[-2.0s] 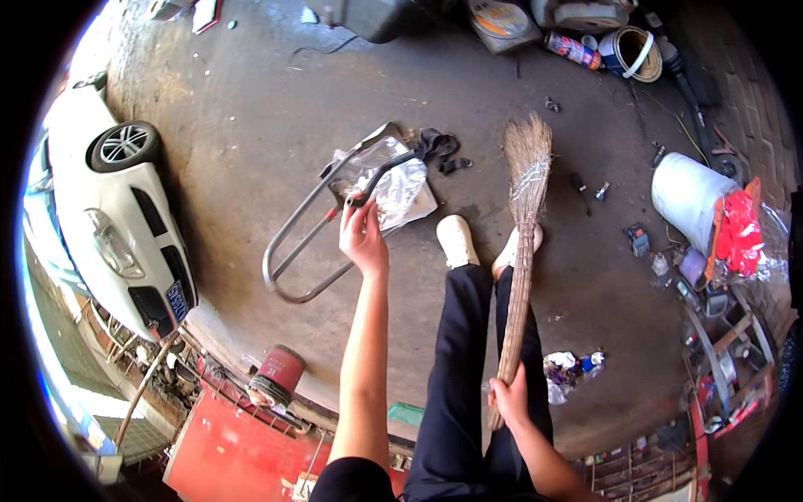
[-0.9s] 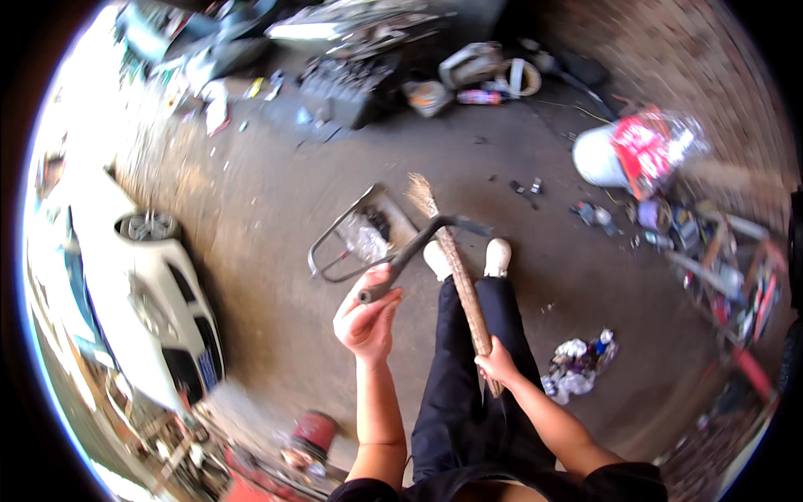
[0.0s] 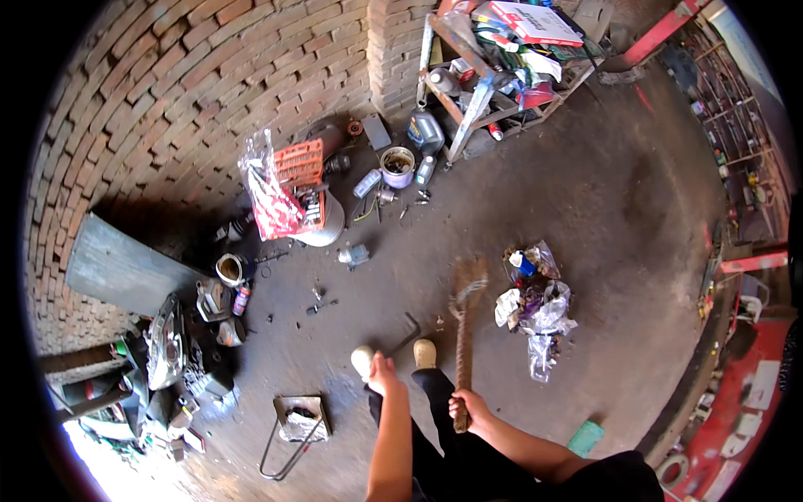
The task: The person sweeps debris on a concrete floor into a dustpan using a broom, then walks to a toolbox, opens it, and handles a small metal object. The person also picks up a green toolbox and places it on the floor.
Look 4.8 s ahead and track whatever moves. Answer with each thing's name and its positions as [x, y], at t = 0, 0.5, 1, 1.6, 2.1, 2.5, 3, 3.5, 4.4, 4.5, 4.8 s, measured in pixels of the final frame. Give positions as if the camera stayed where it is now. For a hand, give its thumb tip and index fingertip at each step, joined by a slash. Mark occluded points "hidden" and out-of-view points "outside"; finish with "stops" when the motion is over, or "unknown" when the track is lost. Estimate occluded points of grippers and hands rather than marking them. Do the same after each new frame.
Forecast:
straw broom: [464, 336] [520, 285] [536, 234] [548, 229] [511, 255] [413, 355] [362, 385] [380, 389] [419, 406] [424, 405] [456, 392]
bent black rubber hose: [404, 340] [480, 245] [500, 184] hidden hidden hidden hidden hidden hidden hidden hidden
metal dustpan with long loop handle: [297, 427] [297, 427] [297, 427] [297, 427] [297, 427] [297, 427] [297, 427] [299, 431] [296, 433] [300, 429] [319, 420]
crumpled silver plastic bag: [301, 427] [301, 427] [301, 427] [301, 427] [301, 427] [301, 427] [301, 427] [301, 427] [296, 435] [299, 430] [319, 422]
left hand: [379, 353]/[379, 355] [448, 254]/[452, 255] [476, 189]/[478, 191] [501, 167]/[500, 167] [421, 333]/[424, 333] [352, 443]/[355, 443] [363, 468]/[354, 475] [285, 472]/[285, 481] [294, 466]/[297, 470] [298, 464]/[302, 467] [302, 448]/[313, 455]
right hand: [453, 395]/[457, 394] [491, 334]/[490, 338] [519, 274]/[520, 276] [544, 260]/[543, 264] [511, 312]/[514, 313] [447, 411]/[450, 409] [417, 417]/[422, 413] [421, 435]/[425, 429] [446, 457]/[448, 454] [448, 456]/[450, 453] [468, 451]/[469, 448]

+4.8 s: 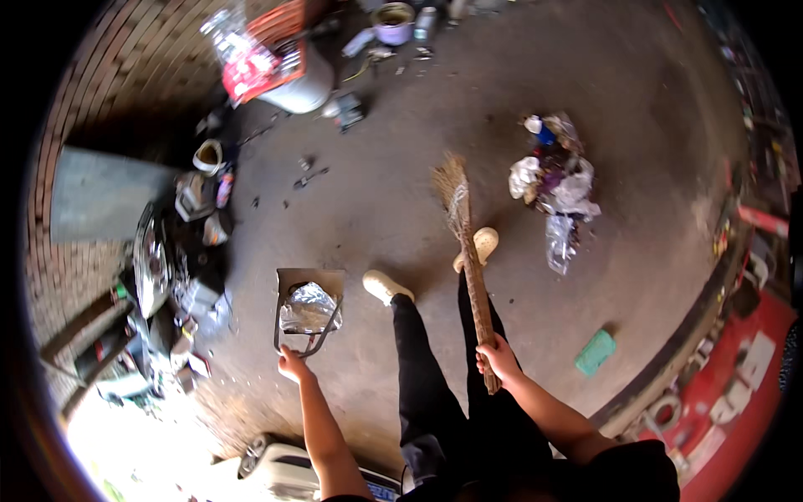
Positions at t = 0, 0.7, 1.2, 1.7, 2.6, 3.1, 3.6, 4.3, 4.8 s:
straw broom: [472, 264] [619, 272] [583, 279] [542, 187] [553, 209] [616, 242] [534, 164] [519, 137] [586, 155]
metal dustpan with long loop handle: [309, 307] [471, 146] [505, 86] [514, 90] [490, 86] [498, 91] [491, 84] [496, 96] [500, 96]
crumpled silver plastic bag: [309, 310] [469, 143] [510, 81] [519, 84] [501, 82] [505, 87] [502, 85] hidden hidden
pile of plastic wrappers and debris: [556, 186] [556, 186] [556, 186] [564, 153] [588, 134] [581, 134] [579, 119] [583, 101] [582, 91]
left hand: [283, 343]/[296, 351] [495, 123]/[483, 145] [567, 71]/[547, 68] [575, 80]/[559, 80] [550, 56]/[529, 54] [566, 69]/[545, 72] [560, 57]/[539, 55] [560, 61]/[541, 63] [556, 64]/[539, 67]
right hand: [483, 347]/[485, 343] [589, 324]/[590, 324] [556, 286]/[559, 292] [499, 193]/[498, 208] [551, 311]/[553, 306] [587, 278]/[587, 284] [504, 205]/[508, 212] [535, 225]/[535, 224] [605, 253]/[605, 245]

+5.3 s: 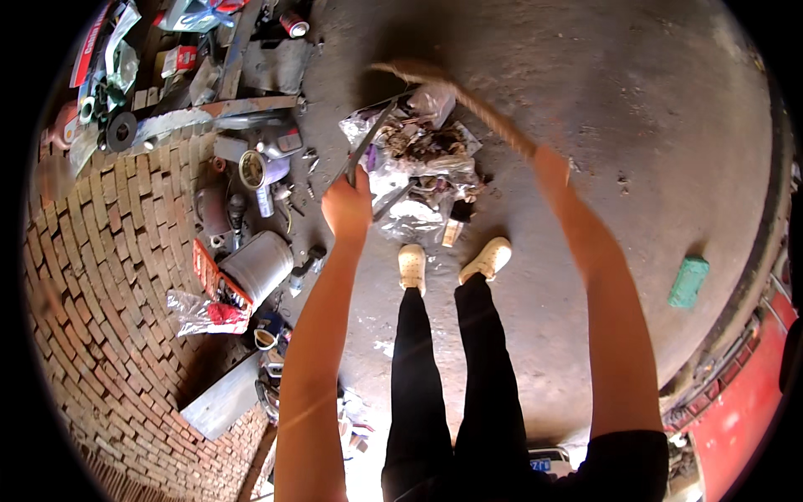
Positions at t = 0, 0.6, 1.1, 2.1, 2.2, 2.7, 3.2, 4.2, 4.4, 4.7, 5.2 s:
straw broom: [470, 103] [421, 216] [505, 226] [525, 243] [527, 251] [568, 221] [459, 270] [454, 291] [405, 251] [406, 239] [508, 268]
metal dustpan with long loop handle: [386, 153] [388, 142] [410, 152] [412, 307] [416, 314] [404, 332] [390, 327] [391, 338] [389, 331] [389, 330] [413, 338]
pile of plastic wrappers and debris: [424, 161] [423, 169] [438, 175] [419, 256] [422, 263] [418, 281] [404, 277] [398, 311] [403, 288] [410, 276] [435, 293]
left hand: [359, 165]/[353, 184] [354, 133]/[342, 152] [331, 164]/[328, 178] [352, 428]/[358, 442] [357, 428]/[362, 441] [373, 385]/[378, 395] [356, 354]/[364, 363] [369, 358]/[379, 361] [369, 360]/[380, 364] [371, 360]/[381, 367] [405, 364]/[413, 370]
right hand: [540, 163]/[542, 159] [437, 320]/[448, 310] [502, 354]/[517, 343] [522, 326]/[530, 320] [527, 343]/[533, 335] [549, 274]/[551, 280] [515, 337]/[519, 327] [588, 315]/[580, 299] [531, 245]/[512, 223] [494, 215]/[489, 209] [618, 289]/[613, 274]

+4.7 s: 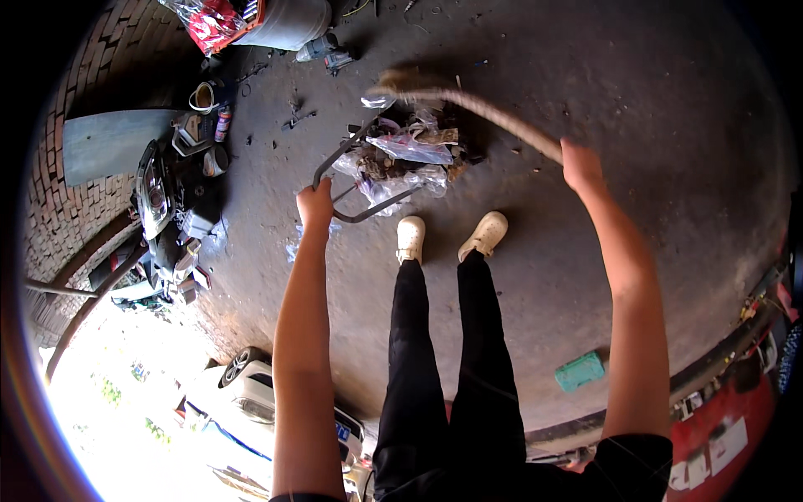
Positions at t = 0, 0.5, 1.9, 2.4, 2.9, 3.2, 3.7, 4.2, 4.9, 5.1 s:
straw broom: [474, 104] [518, 214] [439, 264] [443, 228] [531, 240] [648, 174] [550, 192] [635, 260] [615, 240] [575, 239]
metal dustpan with long loop handle: [379, 163] [395, 192] [377, 196] [381, 201] [390, 195] [402, 186] stops
pile of plastic wrappers and debris: [404, 151] [420, 182] [418, 172] [423, 167] [404, 176] [413, 169] stops
left hand: [326, 180]/[327, 198] [362, 213]/[358, 229] [356, 199]/[352, 211] [357, 199]/[354, 210] [346, 199]/[343, 210] [336, 202]/[331, 214] [325, 202]/[319, 215] stops
right hand: [570, 158]/[568, 151] [595, 307]/[601, 291] [497, 368]/[504, 356] [533, 297]/[535, 285] [594, 362]/[604, 348] [640, 290]/[645, 283] [543, 290]/[552, 282] [584, 299]/[585, 301] [564, 287]/[564, 291] [539, 317]/[541, 315]

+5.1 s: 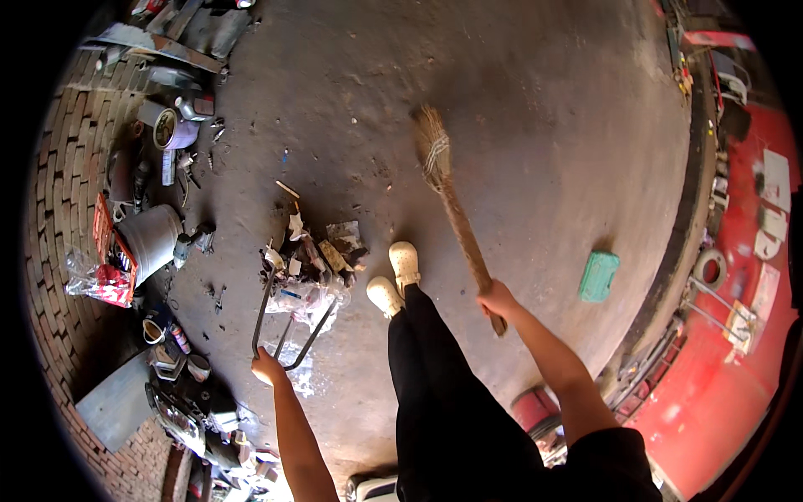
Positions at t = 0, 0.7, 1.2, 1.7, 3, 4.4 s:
straw broom: [453, 211] [416, 185] [322, 139] [342, 172] [286, 214] [392, 254]
metal dustpan with long loop handle: [301, 294] [292, 304] [282, 305] [276, 316] [280, 338] [317, 342]
pile of plastic wrappers and debris: [310, 264] [310, 264] [310, 264] [310, 264] [310, 264] [332, 287]
left hand: [258, 346]/[265, 356] [268, 348]/[276, 356] [274, 340]/[283, 347] [277, 341]/[286, 346] [291, 357]/[299, 362] [302, 378]/[311, 383]
right hand: [480, 296]/[482, 292] [471, 264]/[477, 249] [427, 170]/[421, 152] [473, 206]/[461, 179] [401, 240]/[393, 218] [442, 325]/[444, 305]

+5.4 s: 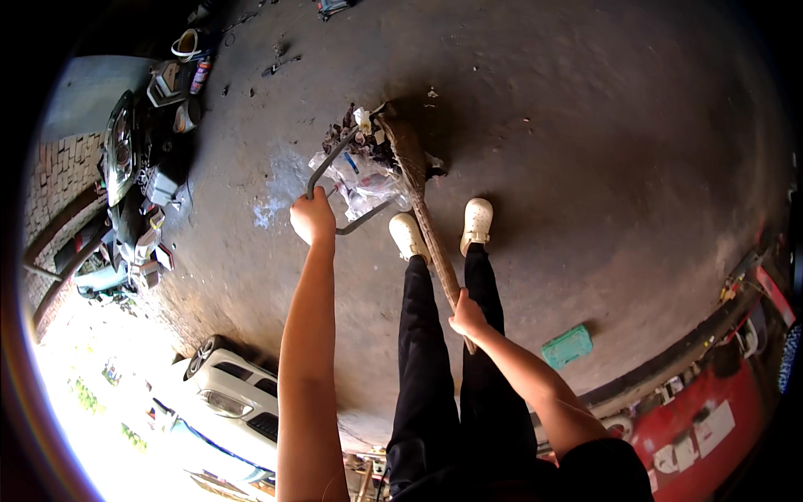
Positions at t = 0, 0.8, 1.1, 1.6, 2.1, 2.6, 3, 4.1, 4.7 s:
straw broom: [420, 213] [470, 209] [549, 211] [441, 207] [457, 179] [444, 103] [421, 191] [508, 182] [398, 218]
metal dustpan with long loop handle: [361, 173] [364, 176] [359, 179] [361, 179] [354, 181] [351, 185] [348, 187] [334, 175] [332, 188]
pile of plastic wrappers and debris: [374, 157] [380, 157] [383, 161] [376, 157] [368, 161] [370, 158] [356, 169] [362, 157] [347, 169]
left hand: [318, 189]/[318, 203] [316, 184]/[311, 195] [313, 189]/[309, 203] [314, 188]/[312, 200] [311, 193]/[310, 207] [307, 201]/[307, 214] [307, 201]/[307, 214] [291, 185]/[289, 195] [293, 209]/[293, 225]
right hand: [452, 318]/[464, 295] [506, 313]/[512, 290] [553, 309]/[561, 293] [455, 292]/[465, 282] [505, 297]/[518, 279] [525, 157]/[520, 142] [496, 279]/[497, 264] [521, 274]/[530, 259] [447, 301]/[451, 293]

